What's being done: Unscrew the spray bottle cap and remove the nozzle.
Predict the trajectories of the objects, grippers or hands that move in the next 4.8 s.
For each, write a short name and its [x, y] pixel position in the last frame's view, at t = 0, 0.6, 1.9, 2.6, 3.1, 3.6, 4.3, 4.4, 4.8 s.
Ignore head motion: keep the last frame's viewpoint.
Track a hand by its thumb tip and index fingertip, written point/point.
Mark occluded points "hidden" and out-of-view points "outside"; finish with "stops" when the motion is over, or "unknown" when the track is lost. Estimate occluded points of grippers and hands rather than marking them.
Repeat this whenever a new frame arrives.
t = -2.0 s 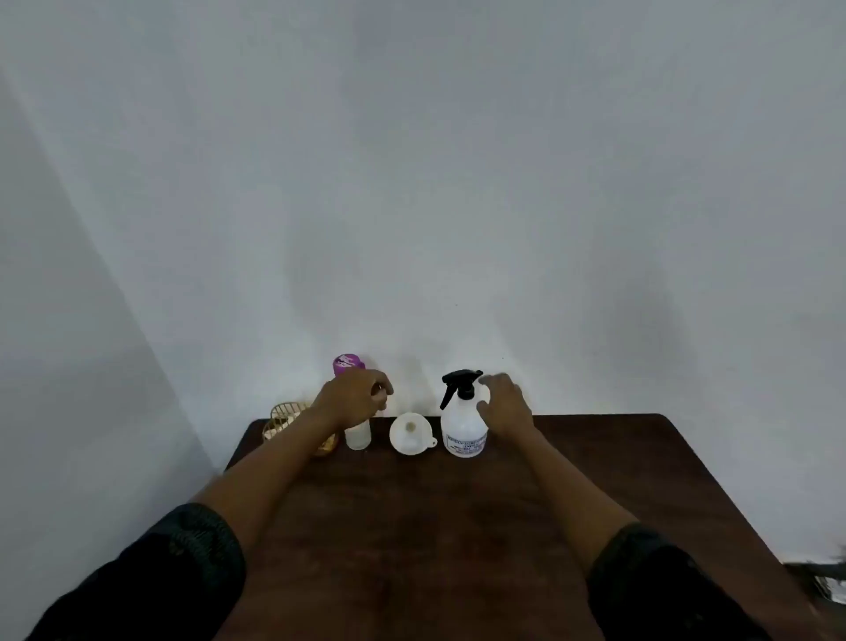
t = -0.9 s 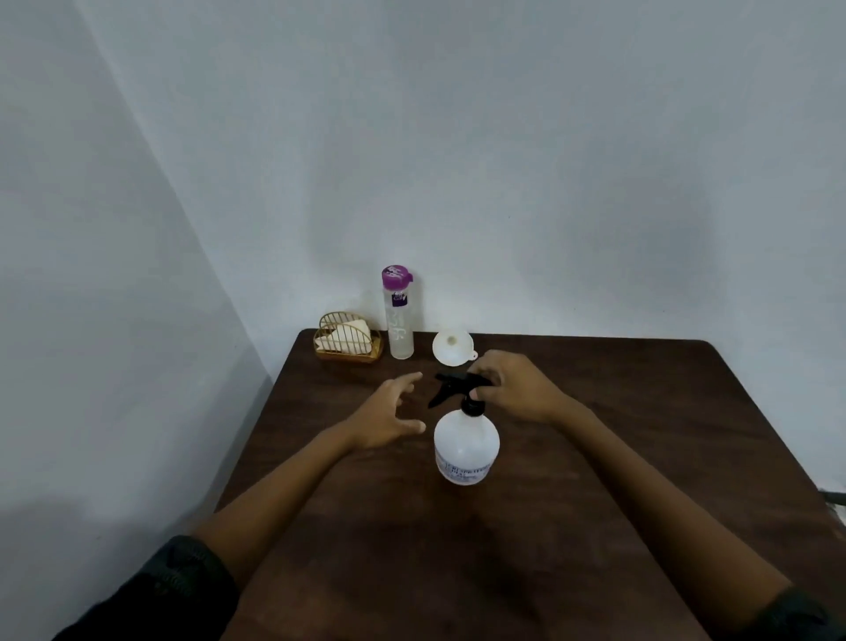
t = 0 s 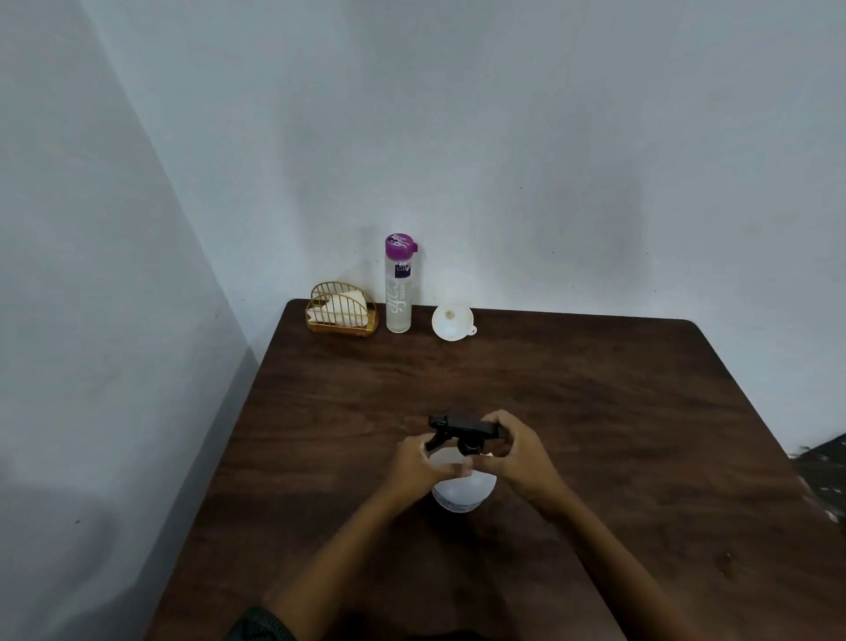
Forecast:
left hand: [471, 469]/[455, 438] [470, 469]/[466, 444] [471, 466]/[476, 440] stops

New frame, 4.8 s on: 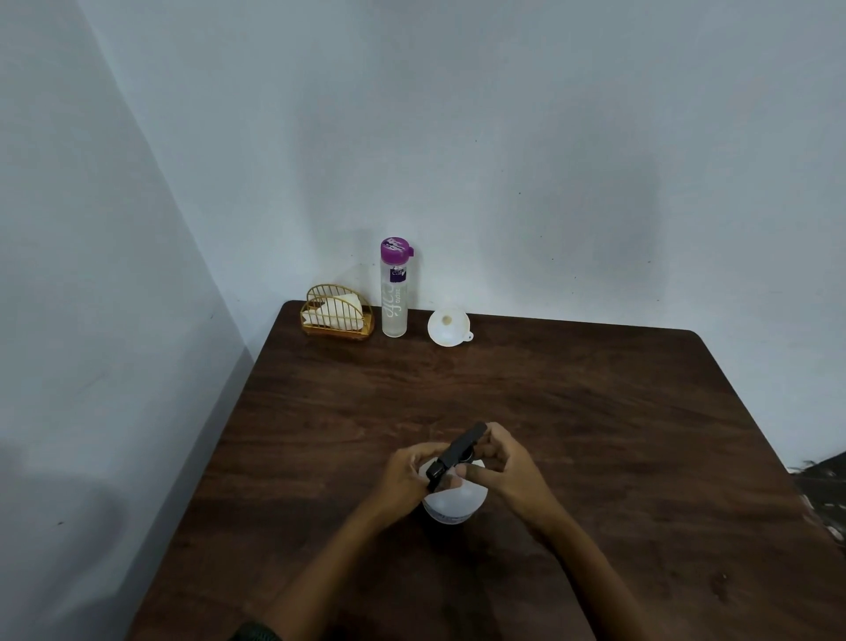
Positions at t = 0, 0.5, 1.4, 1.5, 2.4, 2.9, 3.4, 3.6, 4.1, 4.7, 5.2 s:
black spray nozzle with tube: [457, 451] [457, 451] [455, 451] [454, 451] [455, 452] [456, 453] [463, 455] [473, 442] [532, 413] [698, 408] [639, 418]
right hand: [455, 465]/[459, 440] [456, 468]/[459, 435] [462, 459]/[454, 436] [466, 458]/[453, 439] [449, 465]/[459, 441] [455, 466]/[449, 440] [457, 462]/[456, 439] [468, 451]/[466, 428] [530, 426]/[515, 391] [659, 401]/[655, 395] [633, 440]/[641, 446]

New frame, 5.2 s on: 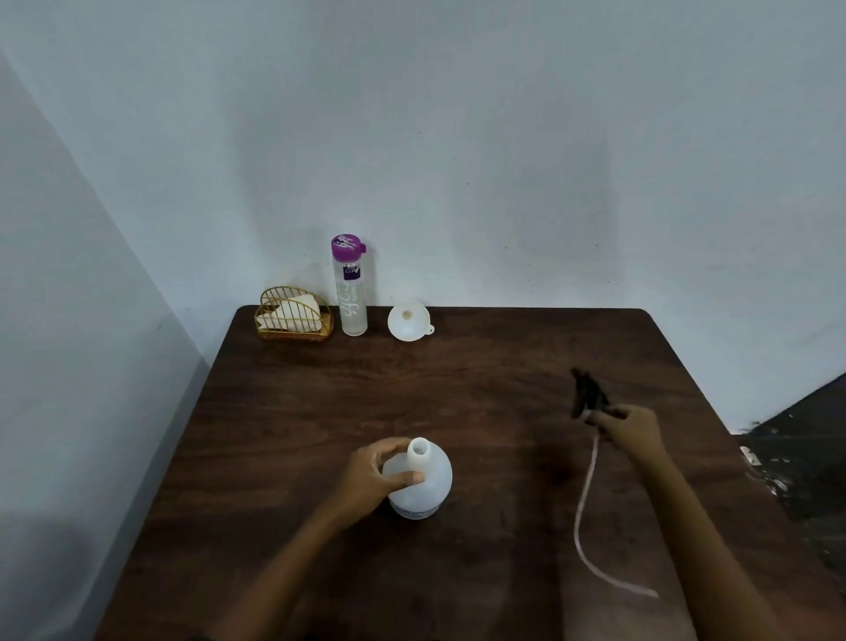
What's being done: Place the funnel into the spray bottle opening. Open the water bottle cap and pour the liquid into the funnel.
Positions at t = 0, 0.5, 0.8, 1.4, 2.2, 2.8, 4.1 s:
white spray bottle: [418, 481] [419, 481] [412, 462] stops
black spray nozzle with tube: [587, 397] [553, 434] [543, 439] stops
white plastic funnel: [410, 321] [410, 321] [410, 321] [404, 320] [437, 370] [415, 408] [411, 409]
left hand: [426, 473]/[422, 439] [427, 475]/[422, 441] [418, 453]/[413, 421] [414, 455]/[409, 421] [414, 457]/[414, 420] [420, 435]/[411, 407] [362, 276]/[349, 230]
right hand: [588, 417]/[595, 423] [557, 443]/[576, 446] [524, 379]/[535, 361] [415, 316]/[403, 300] [435, 348]/[422, 342] [409, 379]/[395, 371] [472, 335]/[457, 334]

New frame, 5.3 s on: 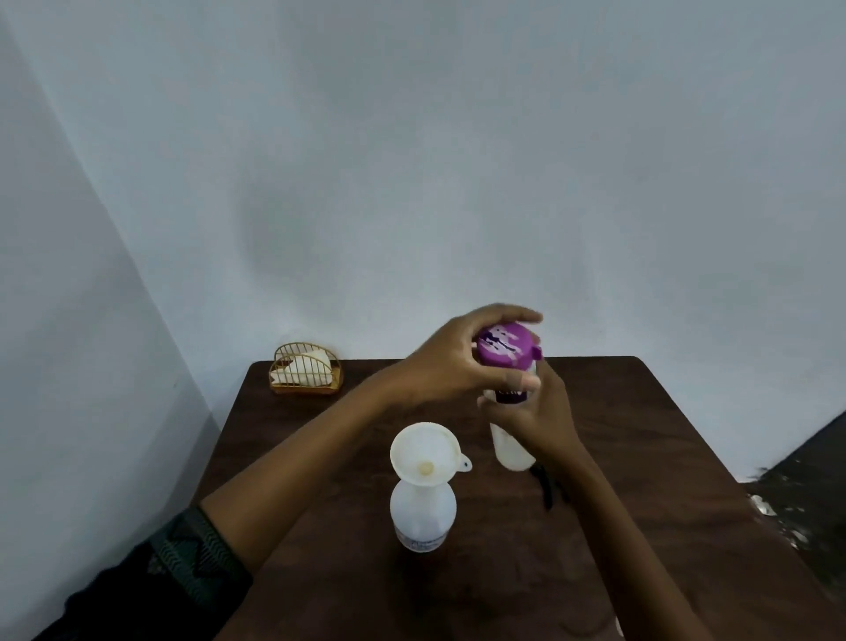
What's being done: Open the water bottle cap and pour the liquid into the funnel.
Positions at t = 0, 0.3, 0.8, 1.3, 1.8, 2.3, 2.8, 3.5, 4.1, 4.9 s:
clear water bottle: [510, 418] [538, 430] [544, 416] [545, 424] [535, 430] [534, 432] [527, 435] [523, 438] [526, 435] [513, 457]
purple bottle cap: [506, 346] [550, 355] [564, 334] [564, 343] [549, 349] [553, 345] [532, 354] [529, 354] [388, 365] [358, 530]
left hand: [534, 379]/[538, 319] [584, 374]/[569, 333] [566, 358]/[556, 283] [565, 373]/[576, 300] [580, 388]/[591, 315] [527, 320]/[547, 302] [548, 379]/[567, 305] [532, 366]/[545, 314] [405, 372]/[374, 347] [384, 550]/[364, 495]
right hand: [477, 398]/[490, 348] [497, 402]/[534, 352] [509, 383]/[544, 338] [514, 394]/[538, 350] [499, 399]/[520, 357] [500, 402]/[526, 363] [492, 408]/[513, 367] [488, 411]/[511, 371] [493, 425]/[506, 391] [482, 463]/[485, 422]

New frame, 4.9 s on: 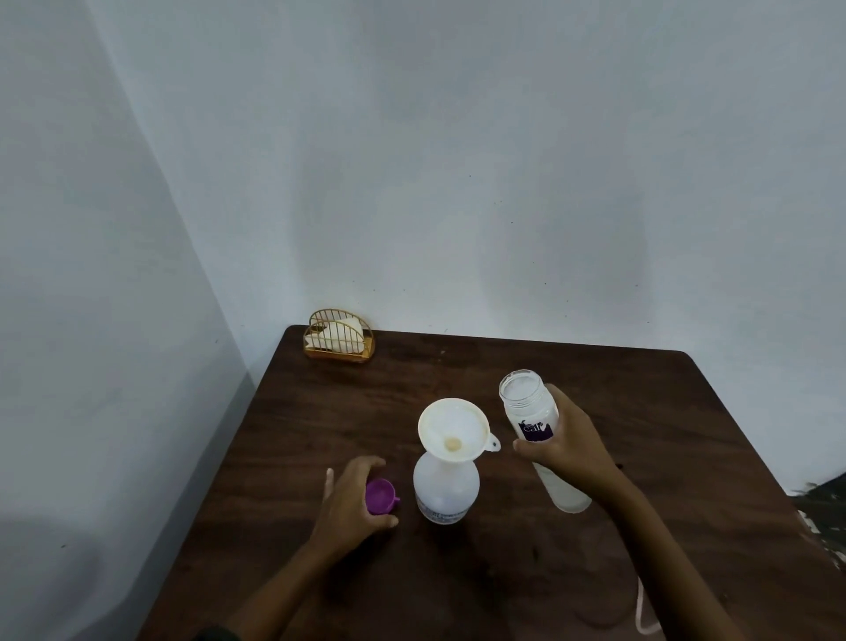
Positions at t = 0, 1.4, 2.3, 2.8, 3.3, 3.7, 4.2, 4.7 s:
clear water bottle: [545, 443] [544, 422] [553, 413] stops
left hand: [404, 519]/[389, 464] [476, 451]/[432, 367] [476, 449]/[430, 363] [477, 450]/[430, 364] [476, 450]/[432, 369] [476, 451]/[436, 374] stops
right hand: [512, 445]/[518, 404] [494, 438]/[500, 405] [509, 430]/[501, 394] stops

